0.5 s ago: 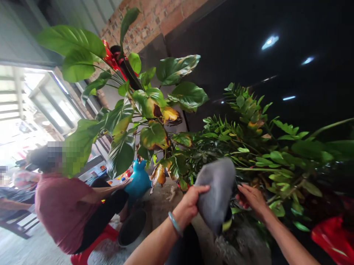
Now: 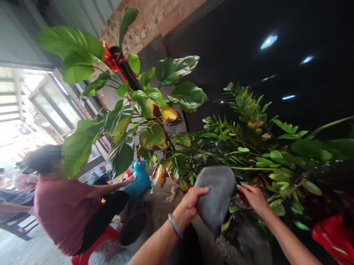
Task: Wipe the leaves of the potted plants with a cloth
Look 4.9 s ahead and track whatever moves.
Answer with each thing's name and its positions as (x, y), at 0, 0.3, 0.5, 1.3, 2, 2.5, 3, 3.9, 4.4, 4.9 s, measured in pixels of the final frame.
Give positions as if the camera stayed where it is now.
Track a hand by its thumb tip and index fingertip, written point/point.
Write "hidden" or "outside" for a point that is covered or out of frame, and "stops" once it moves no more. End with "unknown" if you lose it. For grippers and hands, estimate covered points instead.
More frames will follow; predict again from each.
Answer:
grey cleaning cloth: (215, 195) (196, 170) (194, 172) (189, 180) (186, 170) (189, 172) (199, 170) (218, 202) (219, 209) (216, 205)
left hand: (208, 187)/(208, 186) (192, 168)/(192, 168) unknown

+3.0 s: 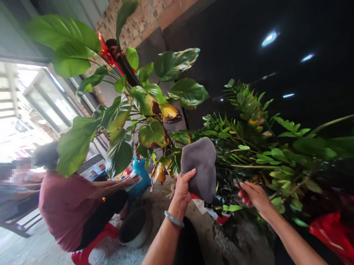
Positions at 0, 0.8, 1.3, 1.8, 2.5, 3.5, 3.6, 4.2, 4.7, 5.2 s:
grey cleaning cloth: (200, 168) (219, 200) (220, 207) (216, 203) (212, 186) (221, 216) (215, 196) (206, 182) (210, 189) (218, 208)
left hand: (198, 172)/(195, 171) (215, 198)/(214, 192) (217, 201)/(216, 196) (213, 193)/(212, 191) (207, 180)/(204, 178) (219, 205)/(217, 201) (210, 192)/(209, 188) (201, 180)/(200, 176) (206, 187)/(205, 183) (213, 200)/(211, 196)
right hand: (237, 183)/(236, 188) (239, 184)/(241, 190) (239, 186)/(240, 191) (239, 187)/(239, 192) (239, 187)/(238, 192) (239, 188)/(239, 193) (240, 189)/(238, 194) (239, 188)/(238, 193) (240, 188)/(238, 193) (241, 187)/(241, 193)

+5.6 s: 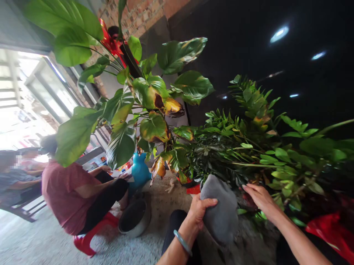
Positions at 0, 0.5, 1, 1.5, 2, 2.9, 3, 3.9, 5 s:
grey cleaning cloth: (220, 209) (221, 213) (215, 193) (215, 203) (213, 212) (220, 219) (220, 227) (207, 187) (212, 200)
left hand: (219, 201)/(216, 198) (219, 205)/(216, 201) (208, 184)/(207, 184) (210, 191)/(210, 192) (209, 201)/(210, 201) (215, 208)/(216, 208) (215, 211)/(216, 210) (199, 183)/(203, 183) (205, 193)/(211, 195)
right hand: (241, 185)/(240, 190) (241, 185)/(239, 191) (240, 185)/(238, 191) (240, 185)/(238, 191) (242, 185)/(240, 190) (242, 186)/(241, 191) (241, 187)/(241, 191) (228, 195)/(237, 206) (232, 195)/(242, 205)

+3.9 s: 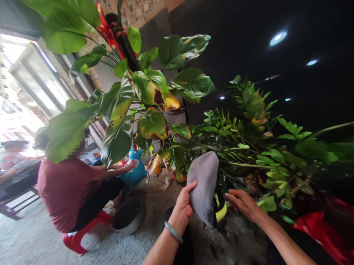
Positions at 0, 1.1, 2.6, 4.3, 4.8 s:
grey cleaning cloth: (204, 185) (208, 199) (209, 196) (217, 185) (215, 183)
left hand: (196, 182)/(199, 182) (202, 192)/(207, 194) (200, 187)/(204, 187) (198, 190)/(200, 190) (199, 187)/(203, 188)
right hand: (223, 194)/(232, 204) (228, 194)/(237, 204) (231, 187)/(228, 191) (214, 192)/(216, 191) (216, 184)/(216, 185)

